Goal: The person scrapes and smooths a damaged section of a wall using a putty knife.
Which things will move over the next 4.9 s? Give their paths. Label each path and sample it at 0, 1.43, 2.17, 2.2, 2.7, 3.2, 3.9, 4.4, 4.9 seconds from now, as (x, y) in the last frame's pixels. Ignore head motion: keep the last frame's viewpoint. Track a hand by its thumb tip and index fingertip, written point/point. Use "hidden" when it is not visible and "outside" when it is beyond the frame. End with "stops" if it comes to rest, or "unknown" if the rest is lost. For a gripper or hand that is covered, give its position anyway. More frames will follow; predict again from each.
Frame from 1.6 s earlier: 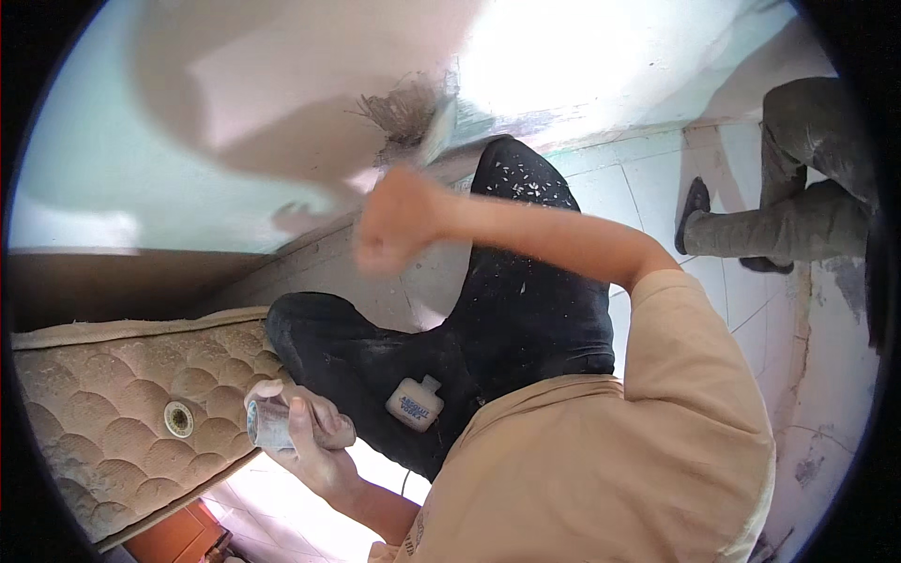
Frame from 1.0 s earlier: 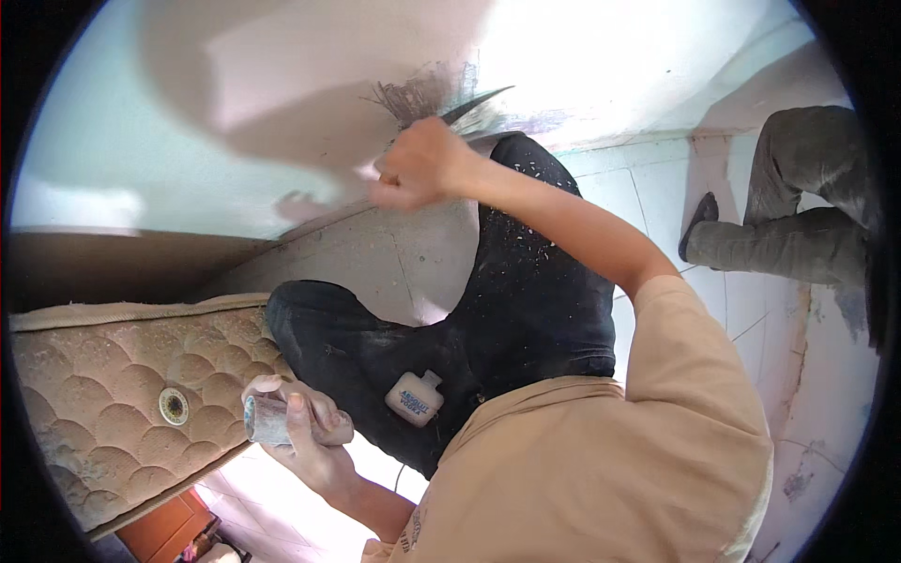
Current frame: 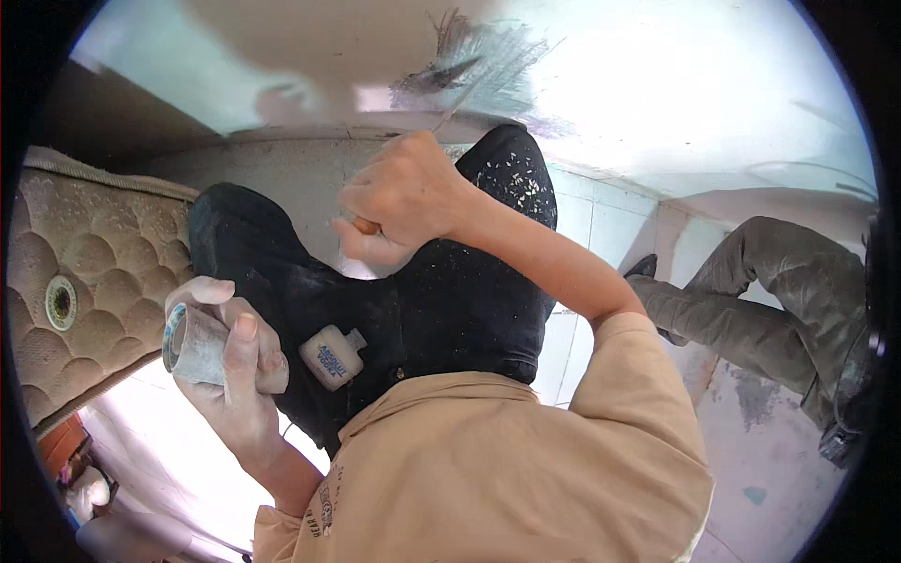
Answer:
putty knife with wooden handle: (439, 127) (446, 122) (455, 143) (453, 142) (447, 197) (444, 206) (370, 204) (458, 136) (476, 107)
rolled gray sandpaper: (218, 350) (209, 349) (250, 221) (257, 202) (334, 203) (338, 197) (316, 189) (304, 115) (285, 134)
left hand: (239, 312)/(218, 285) (234, 313)/(213, 287) (284, 199)/(275, 179) (294, 185)/(286, 165) (350, 174)/(352, 167) (355, 166)/(357, 159) (330, 158)/(330, 152) (345, 96)/(344, 91) (328, 99)/(324, 107)
right hand: (365, 181)/(402, 175) (376, 197)/(410, 189) (372, 218)/(414, 209) (370, 219)/(412, 209) (374, 235)/(396, 225) (376, 244)/(388, 236) (355, 237)/(354, 216) (343, 222)/(392, 204) (368, 211)/(391, 200)

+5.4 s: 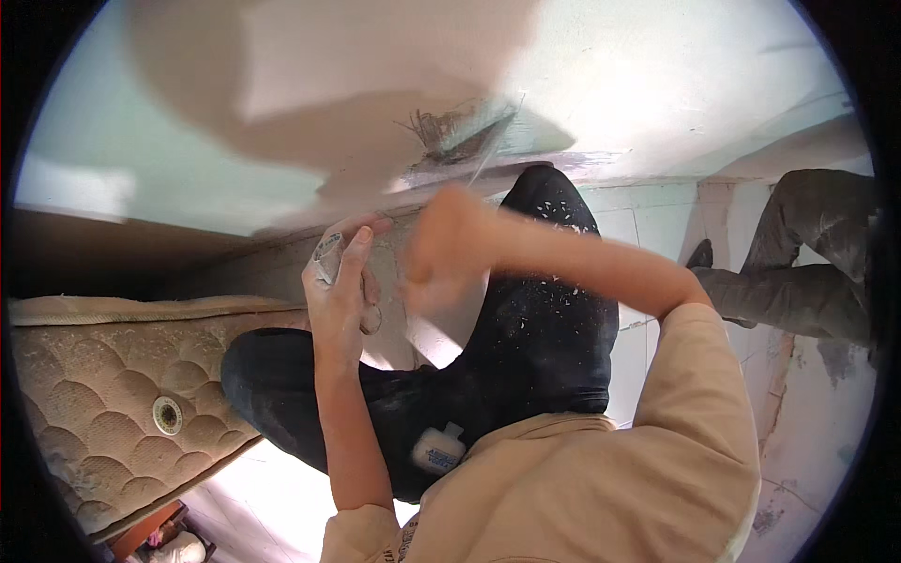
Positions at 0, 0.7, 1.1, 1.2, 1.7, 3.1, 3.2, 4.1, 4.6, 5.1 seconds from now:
putty knife with wooden handle: (474, 179) (472, 177) (481, 175) (491, 170) (469, 196) (465, 181) (454, 211) (464, 211) (464, 183) (436, 184)
rolled gray sandpaper: (341, 272) (346, 271) (347, 270) (349, 266) (355, 256) stops
right hand: (411, 299)/(437, 281) (406, 292)/(434, 274) (416, 295)/(450, 272) (413, 275)/(448, 253) (427, 268)/(455, 249) (428, 257)/(459, 242) (425, 279)/(455, 259) (442, 289)/(471, 270) (423, 273)/(452, 245) (409, 246)/(436, 227)

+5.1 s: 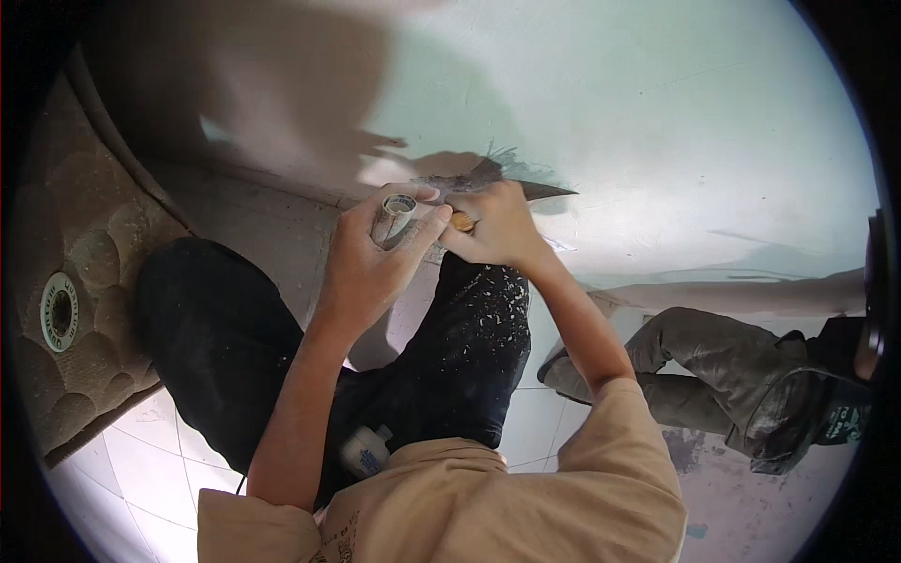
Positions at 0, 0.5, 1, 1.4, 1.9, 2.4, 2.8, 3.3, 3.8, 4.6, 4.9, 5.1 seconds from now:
putty knife with wooden handle: (493, 207) (515, 214) (485, 239) (512, 218) (478, 239) (504, 219) (485, 251) (494, 215) (502, 212) (470, 255) (475, 247) (501, 229)
rolled gray sandpaper: (393, 222) (381, 216) (378, 217) (384, 214) (365, 218) (377, 216) (368, 218) (378, 212) (370, 207) (363, 220) stops
left hand: (440, 214)/(427, 202) (431, 207)/(417, 197) (424, 209)/(415, 199) (428, 207)/(418, 198) (420, 208)/(411, 198) (416, 205)/(407, 192) (428, 206)/(415, 202) (429, 199)/(417, 193) (422, 194)/(410, 191) (420, 205)/(410, 198) stops
right hand: (439, 242)/(465, 238) (433, 270)/(468, 257) (446, 302)/(481, 288) (443, 276)/(478, 261) (436, 302)/(472, 283) (428, 286)/(458, 275) (440, 302)/(473, 289) (421, 290)/(456, 274) (428, 289)/(460, 273) (419, 327)/(453, 309) (418, 326)/(452, 307) (432, 279)/(466, 270)

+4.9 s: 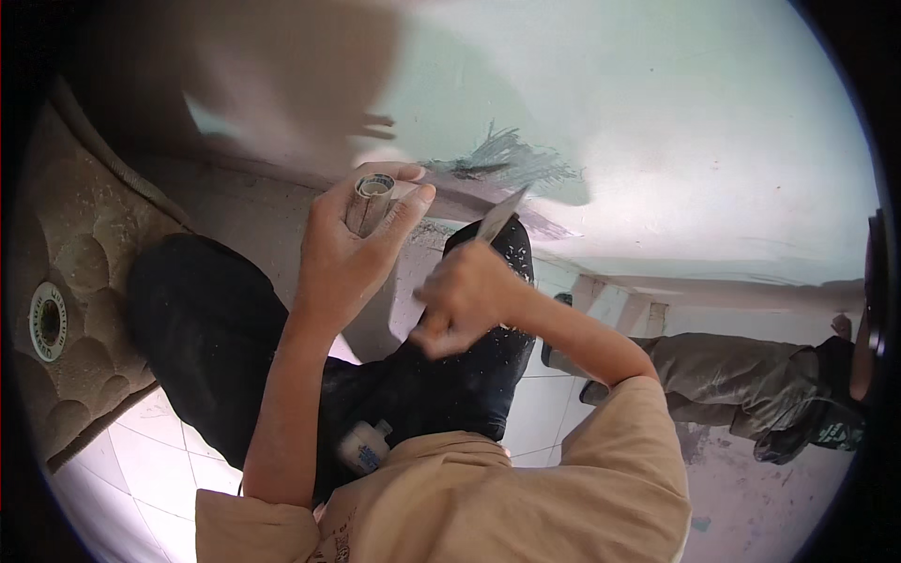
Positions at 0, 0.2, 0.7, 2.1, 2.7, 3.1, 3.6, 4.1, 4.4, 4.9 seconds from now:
putty knife with wooden handle: (487, 235) (514, 217) (473, 241) (519, 209) (469, 236) (475, 223) (521, 202) (490, 236) (498, 203) (480, 223)
rolled gray sandpaper: (367, 205) (372, 201) (359, 205) (346, 208) (343, 215) (342, 216) (347, 213) (343, 212) stops
left hand: (427, 190)/(415, 184) (429, 191)/(417, 184) (422, 188)/(411, 184) (398, 188)/(398, 189) (388, 191)/(389, 190) stops
right hand: (428, 317)/(463, 297) (442, 269)/(478, 259) (433, 303)/(464, 284) (426, 296)/(450, 274) (410, 307)/(443, 290) (414, 307)/(444, 280) (429, 256)/(455, 242) (416, 309)/(445, 292) (412, 279)/(435, 264) (420, 288)/(449, 277)

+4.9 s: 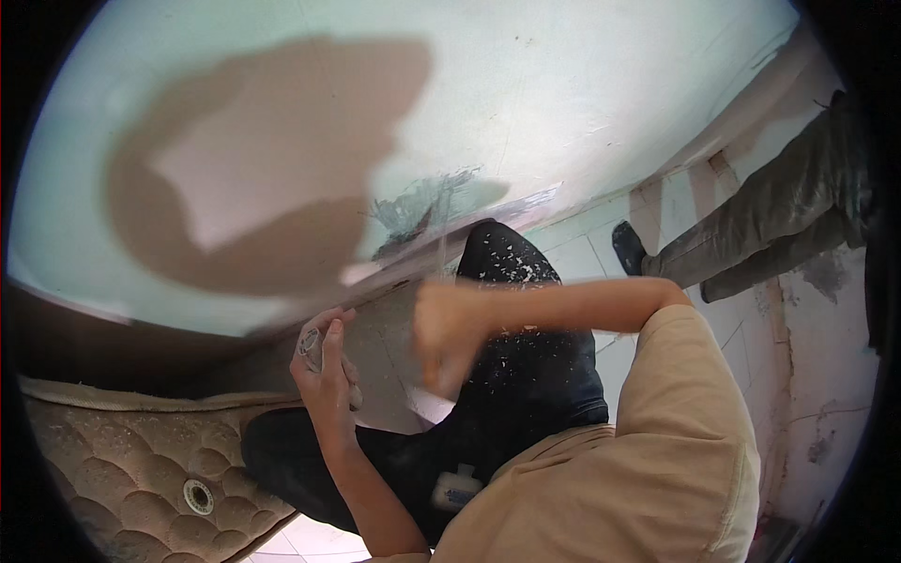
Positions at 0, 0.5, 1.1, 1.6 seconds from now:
putty knife with wooden handle: (441, 267) (458, 237) (466, 231) (442, 247)
right hand: (430, 351)/(449, 326) (430, 336)/(447, 316) (434, 332)/(457, 301) (429, 360)/(446, 328)

